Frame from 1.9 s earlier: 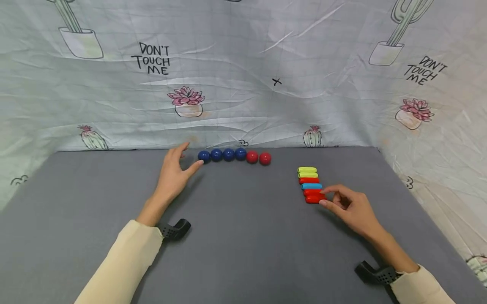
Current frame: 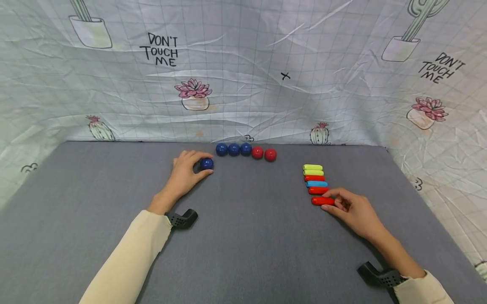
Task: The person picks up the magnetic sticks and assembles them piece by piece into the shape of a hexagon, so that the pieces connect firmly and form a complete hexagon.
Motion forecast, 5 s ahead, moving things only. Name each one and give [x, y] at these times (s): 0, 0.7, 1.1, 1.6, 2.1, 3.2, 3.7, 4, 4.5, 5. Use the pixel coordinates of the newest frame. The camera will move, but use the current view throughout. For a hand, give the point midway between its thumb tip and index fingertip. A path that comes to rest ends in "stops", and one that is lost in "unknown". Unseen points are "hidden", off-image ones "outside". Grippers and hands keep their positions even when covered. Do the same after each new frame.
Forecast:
blue magnetic ball: [207, 164] [206, 169] [210, 177] [228, 194] [240, 202] [231, 206] [225, 204] stops
red magnetic stick: [323, 201] [319, 198] [301, 199] [279, 197] [265, 201] [251, 201] [244, 197] stops
left hand: [211, 164] [209, 170] [213, 178] [232, 194] [245, 203] [242, 203] stops
right hand: [325, 204] [319, 203] [301, 202] [278, 201] [263, 203] [250, 200] [251, 183] [263, 158] [267, 157] [267, 160]

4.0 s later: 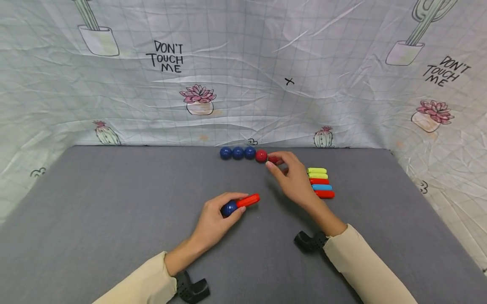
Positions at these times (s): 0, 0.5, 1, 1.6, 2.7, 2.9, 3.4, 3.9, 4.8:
blue magnetic ball: [229, 208] [227, 209] [227, 209] [221, 205] [219, 206] [220, 206] [221, 209] [221, 212] [224, 229]
red magnetic stick: [248, 201] [245, 202] [245, 202] [238, 197] [234, 198] [235, 197] [236, 200] [234, 203] [233, 210]
red magnetic ball: [274, 158] [274, 158] [275, 165] [271, 167] [254, 188] [254, 188] [252, 189] [247, 191] [241, 192]
left hand: [245, 203] [245, 204] [244, 204] [239, 198] stops
right hand: [266, 162] [270, 160] [271, 164] [266, 166] [252, 189] [251, 191] [249, 191] [246, 192] [297, 165]

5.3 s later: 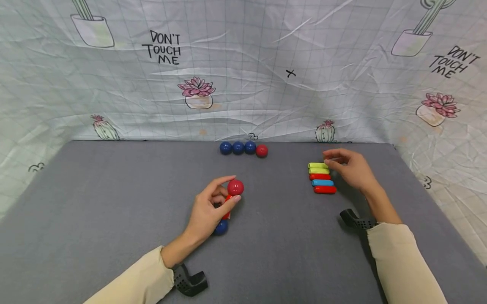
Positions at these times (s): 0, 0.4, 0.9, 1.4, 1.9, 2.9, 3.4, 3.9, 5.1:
blue magnetic ball: [221, 227] [220, 227] [221, 229] [221, 229] [221, 231] [220, 234] [220, 234] [221, 235] [217, 245]
red magnetic stick: [228, 208] [228, 208] [227, 210] [227, 211] [228, 213] [228, 216] [228, 217] [228, 217] [221, 224]
red magnetic ball: [236, 187] [235, 188] [234, 188] [234, 188] [234, 190] [236, 193] [237, 194] [237, 194] [223, 199]
yellow magnetic stick: [318, 165] [318, 165] [318, 165] [319, 164] [309, 159] [265, 180] [257, 187] [254, 190] [240, 190]
right hand: [323, 158] [320, 162] [321, 161] [323, 161] [311, 155] [267, 176] [258, 183] [256, 186] [245, 174]

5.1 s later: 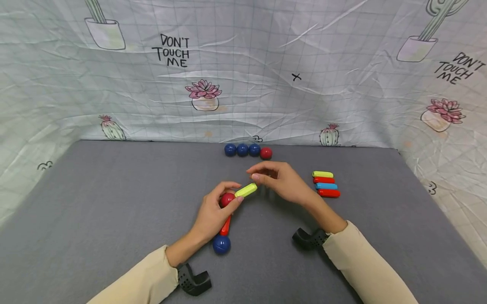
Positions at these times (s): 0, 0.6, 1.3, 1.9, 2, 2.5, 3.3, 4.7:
blue magnetic ball: [221, 245] [220, 245] [220, 245] [220, 245] [220, 245] [220, 245] [220, 244] [246, 261]
red magnetic stick: [225, 225] [224, 225] [224, 226] [224, 226] [224, 226] [223, 225] [222, 225] [237, 238]
red magnetic ball: [228, 200] [225, 200] [225, 201] [225, 201] [226, 200] [225, 200] [224, 199] [230, 220]
yellow magnetic stick: [246, 191] [242, 189] [243, 190] [243, 190] [243, 190] [241, 190] [240, 189] [237, 200]
red magnetic ball: [266, 154] [266, 154] [264, 158] [266, 167] [267, 167] [266, 169] [259, 177] [243, 181]
right hand: [250, 175] [267, 155] [263, 160] [260, 167] [260, 167] [260, 170] [255, 181] [243, 183]

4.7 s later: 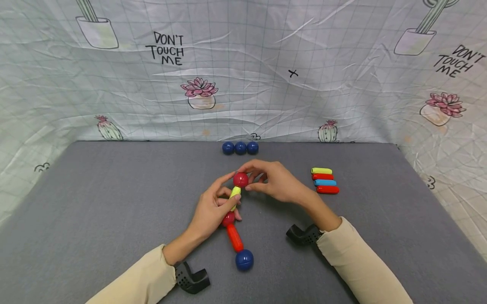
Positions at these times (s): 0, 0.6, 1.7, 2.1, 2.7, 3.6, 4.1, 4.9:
red magnetic stick: [235, 237] [234, 246] stops
yellow magnetic stick: [322, 171] [322, 171] [322, 171] [322, 171] [319, 170] [312, 162] [293, 165] [259, 172]
right hand: [241, 181] [252, 163] [295, 156] [313, 162] [322, 169] [315, 161] [297, 163] [262, 170]

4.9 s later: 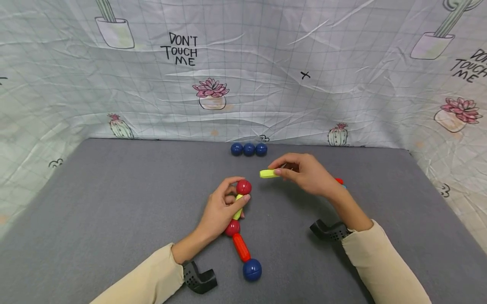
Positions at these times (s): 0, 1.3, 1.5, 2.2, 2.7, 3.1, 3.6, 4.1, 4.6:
blue magnetic ball: [252, 270] [253, 270] [253, 270] [260, 271] stops
red magnetic ball: [233, 227] [233, 228] [233, 228] [230, 236] stops
yellow magnetic stick: [238, 207] [238, 208] [238, 208] [232, 216] stops
red magnetic ball: [243, 187] [244, 188] [243, 188] [233, 192] [228, 193] stops
yellow magnetic stick: [269, 174] [262, 183] [261, 183] [249, 183] [243, 182] stops
blue magnetic ball: [261, 149] [261, 149] [261, 149] [261, 149] [261, 149] [261, 149] [263, 154] [268, 166] [266, 169]
right hand: [272, 171] [263, 179] [263, 181] [252, 180] [252, 172] [257, 152] [259, 154] [264, 163] [265, 166]

